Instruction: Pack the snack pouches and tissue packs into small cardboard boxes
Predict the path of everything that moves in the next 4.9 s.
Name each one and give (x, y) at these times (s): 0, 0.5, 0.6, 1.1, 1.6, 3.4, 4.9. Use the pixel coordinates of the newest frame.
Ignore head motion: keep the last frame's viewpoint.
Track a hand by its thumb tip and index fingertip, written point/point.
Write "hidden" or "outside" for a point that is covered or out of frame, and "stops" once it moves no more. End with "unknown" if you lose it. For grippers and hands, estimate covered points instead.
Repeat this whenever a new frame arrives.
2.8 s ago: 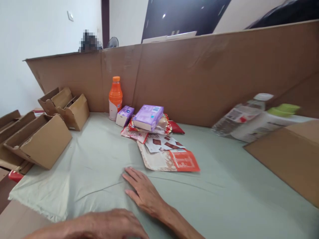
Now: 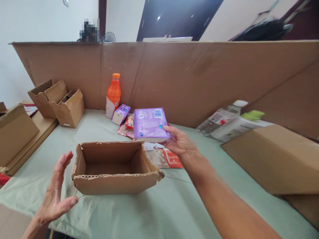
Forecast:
small brown cardboard box: (115, 169) (115, 169) (115, 169) (115, 169) (115, 169) (105, 181) (127, 174)
purple tissue pack: (151, 124) (101, 140) (101, 140) (100, 142) (90, 122) (131, 176) (97, 170)
left hand: (77, 194)/(63, 156) (82, 160)/(80, 136) (75, 148)/(72, 134) (102, 141)/(89, 133) (89, 115)/(70, 95) (74, 203)/(79, 207) (82, 165)/(90, 154)

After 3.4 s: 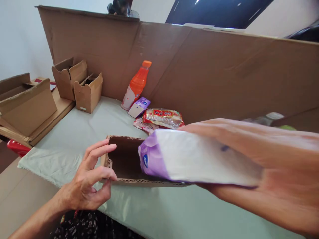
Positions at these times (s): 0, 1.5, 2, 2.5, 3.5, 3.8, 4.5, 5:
small brown cardboard box: (131, 163) (144, 160) (135, 158) (126, 155) (135, 153) (136, 154) (135, 153) (133, 154)
purple tissue pack: (194, 158) (121, 152) (121, 152) (121, 152) (121, 152) (121, 152) (121, 152) hidden
purple tissue pack: (139, 107) (138, 105) (134, 106) (137, 114) (147, 151) (149, 154) (149, 154) hidden
left hand: (104, 177)/(114, 180) (103, 146)/(108, 138) unknown
right hand: (197, 171)/(181, 142) (146, 106)/(137, 97) (139, 104)/(135, 103) unknown

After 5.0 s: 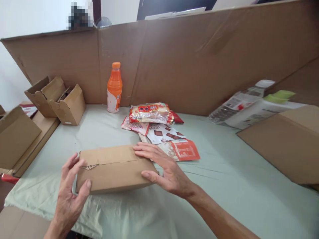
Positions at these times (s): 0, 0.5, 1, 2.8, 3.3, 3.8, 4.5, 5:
small brown cardboard box: (116, 169) (103, 171) (220, 212) (267, 146) stops
small cardboard box with clear tape: (15, 134) (15, 134) (15, 134) (15, 134) (15, 134) (36, 142) (120, 187) (119, 173)
left hand: (86, 177)/(83, 161) (81, 185)/(82, 167) unknown
right hand: (141, 171)/(133, 151) (135, 194)/(126, 164) outside/(279, 228) (172, 158)/(172, 147) unknown

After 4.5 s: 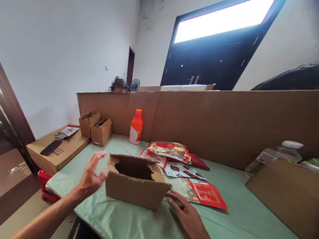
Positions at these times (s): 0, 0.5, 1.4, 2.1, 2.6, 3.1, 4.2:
small cardboard box with clear tape: (136, 183) (136, 185) (141, 182) (142, 179) (139, 181) (139, 186) (139, 179)
left hand: (106, 168)/(108, 156) (113, 181)/(111, 175) (117, 185)/(116, 179) unknown
right hand: (169, 199)/(164, 195) (164, 209)/(156, 201) (164, 219)/(164, 211) (165, 219)/(163, 214) (164, 222)/(160, 219) (183, 194)/(175, 189) (173, 194)/(164, 184)

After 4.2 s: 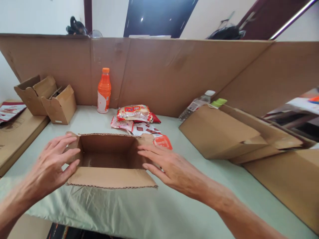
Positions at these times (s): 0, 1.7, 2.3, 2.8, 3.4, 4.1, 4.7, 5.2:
small cardboard box with clear tape: (112, 159) (112, 174) (111, 168) (115, 165) (117, 163) (119, 159) (120, 157) (120, 155)
red and clear snack bag: (135, 113) (123, 138) (108, 163) (109, 159) (111, 162) (116, 159) stops
left hand: (76, 159)/(80, 154) (87, 170)/(87, 137) (78, 162)/(67, 135) (85, 175)/(82, 152) (87, 176)/(97, 161) (94, 168)/(96, 157) (93, 172)/(101, 165) (95, 170)/(101, 166)
right hand: (145, 162)/(136, 154) (135, 140)/(129, 144) (117, 160)/(109, 149) (113, 149)/(108, 152) (114, 147)/(104, 138) (121, 145)/(112, 141) (154, 146)/(147, 146) (149, 158)/(141, 146)

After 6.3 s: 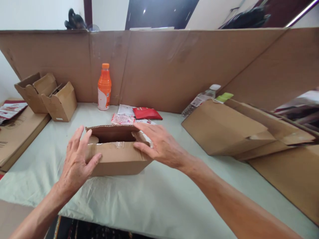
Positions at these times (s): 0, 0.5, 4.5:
small cardboard box with clear tape: (119, 151) (120, 151) outside
left hand: (97, 150)/(92, 131) (98, 151)/(104, 146) (122, 167)/(127, 164)
right hand: (136, 142)/(131, 127) (140, 145)/(131, 146) (254, 200)/(244, 185)

